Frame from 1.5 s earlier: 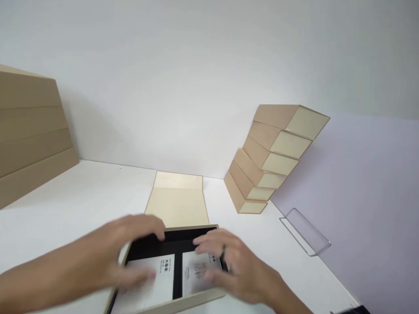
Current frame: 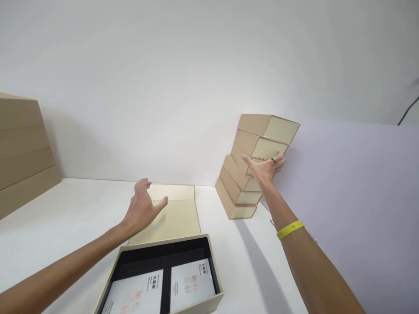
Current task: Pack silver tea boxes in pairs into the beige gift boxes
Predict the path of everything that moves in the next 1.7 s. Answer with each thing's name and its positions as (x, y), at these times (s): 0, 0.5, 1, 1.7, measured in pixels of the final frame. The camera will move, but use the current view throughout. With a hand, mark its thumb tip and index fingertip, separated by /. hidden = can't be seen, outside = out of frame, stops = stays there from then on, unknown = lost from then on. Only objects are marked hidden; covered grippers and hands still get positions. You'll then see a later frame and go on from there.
beige gift box: (164, 263) (164, 263) (164, 263) (136, 286)
left hand: (166, 196)/(150, 181) (152, 210)/(135, 194) (145, 201)/(137, 197) (119, 204)/(114, 199)
right hand: (244, 156)/(278, 152) (252, 154)/(277, 149) (236, 189)/(251, 185) (189, 299)/(193, 270)

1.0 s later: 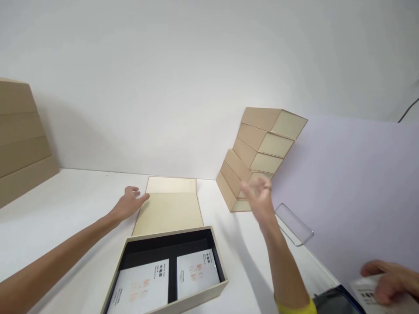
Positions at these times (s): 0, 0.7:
beige gift box: (169, 255) (143, 276)
left hand: (148, 194)/(139, 190) (122, 197)/(116, 192)
right hand: (242, 184)/(255, 180) (196, 288)/(199, 261)

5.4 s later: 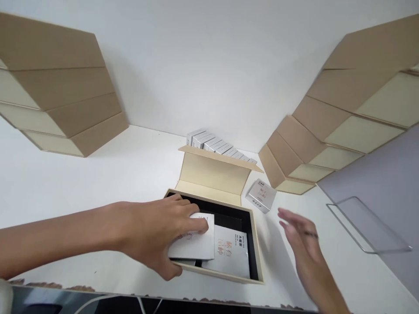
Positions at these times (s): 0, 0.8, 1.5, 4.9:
beige gift box: (215, 222) (215, 222) (215, 222) outside
silver tea box: (194, 237) (184, 241) (185, 241) hidden
silver tea box: (261, 194) (269, 226) (219, 243) hidden
left hand: (173, 270)/(201, 237) (181, 265)/(206, 207) (169, 279)/(193, 236) outside
right hand: (286, 223)/(283, 212) (261, 260)/(249, 197) (206, 291)/(205, 247) unknown

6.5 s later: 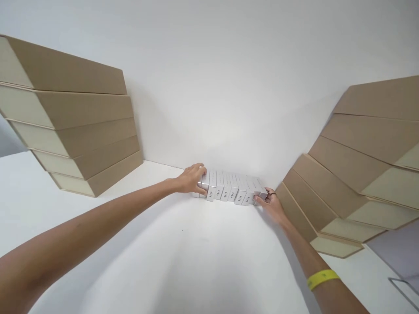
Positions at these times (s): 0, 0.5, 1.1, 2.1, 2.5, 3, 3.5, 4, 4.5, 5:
bunch of four silver tea boxes: (209, 184) (208, 183) (212, 180) (198, 282) (185, 278) outside (215, 293) (220, 290) (217, 258) (214, 252)
left hand: (208, 196)/(206, 176) (213, 195)/(218, 169) (221, 189)/(223, 169) outside/(213, 235) outside/(160, 263) outside/(178, 284) outside/(210, 253) outside/(211, 244) outside/(202, 227) outside/(202, 227)
right hand: (255, 193)/(257, 189) (252, 193)/(256, 189) (230, 191)/(234, 178) outside/(219, 230) outside/(204, 224) outside/(210, 250) outside/(225, 260) outside/(235, 249) (219, 292)/(229, 256) (259, 300)/(258, 276)

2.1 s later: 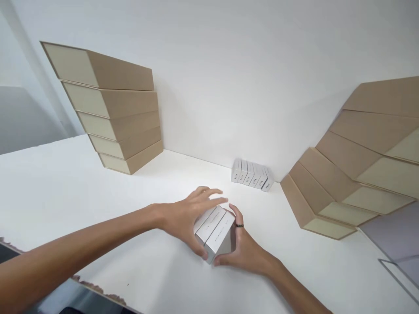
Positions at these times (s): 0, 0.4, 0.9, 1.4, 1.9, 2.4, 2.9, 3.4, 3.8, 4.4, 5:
bunch of four silver tea boxes: (215, 232) (205, 229) (208, 257) (226, 242) (230, 242) (227, 223) (226, 219) (228, 221) (227, 226) (233, 236) (230, 225)
left hand: (203, 255)/(227, 202) (211, 277)/(188, 215) outside/(203, 227) (208, 280)/(224, 214) (210, 282)/(225, 208) (220, 260)/(217, 197) (220, 263)/(217, 198) (222, 261)/(218, 198) (220, 265)/(219, 199) (215, 221)/(218, 197) (218, 239)/(215, 201)
right hand: (214, 265)/(229, 204) (219, 265)/(218, 198) (214, 311)/(223, 215) (224, 280)/(235, 220) (228, 273)/(243, 215) (229, 244)/(237, 222) (260, 247)/(260, 233) (237, 250)/(249, 213) (236, 251)/(241, 216) (268, 271)/(254, 239) (245, 253)/(247, 228)

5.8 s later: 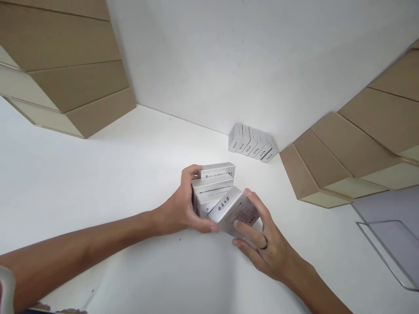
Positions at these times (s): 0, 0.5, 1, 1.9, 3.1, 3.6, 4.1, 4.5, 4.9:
bunch of four silver tea boxes: (221, 197) (228, 211) (226, 213) (232, 209) (184, 185) (122, 129) stops
left hand: (219, 232)/(204, 168) (207, 248)/(222, 182) (214, 254)/(218, 174) (214, 255)/(221, 188) (157, 190)/(198, 160) (128, 156)/(134, 135) (225, 177)/(223, 156) (255, 152)/(240, 128) (249, 147)/(232, 127)
right hand: (237, 232)/(234, 225) (234, 242)/(260, 185) (222, 252)/(240, 187) (243, 248)/(264, 171) (220, 261)/(243, 203) (251, 256)/(272, 220) (243, 175)/(255, 164) (246, 167)/(257, 162) (245, 168)/(256, 163)

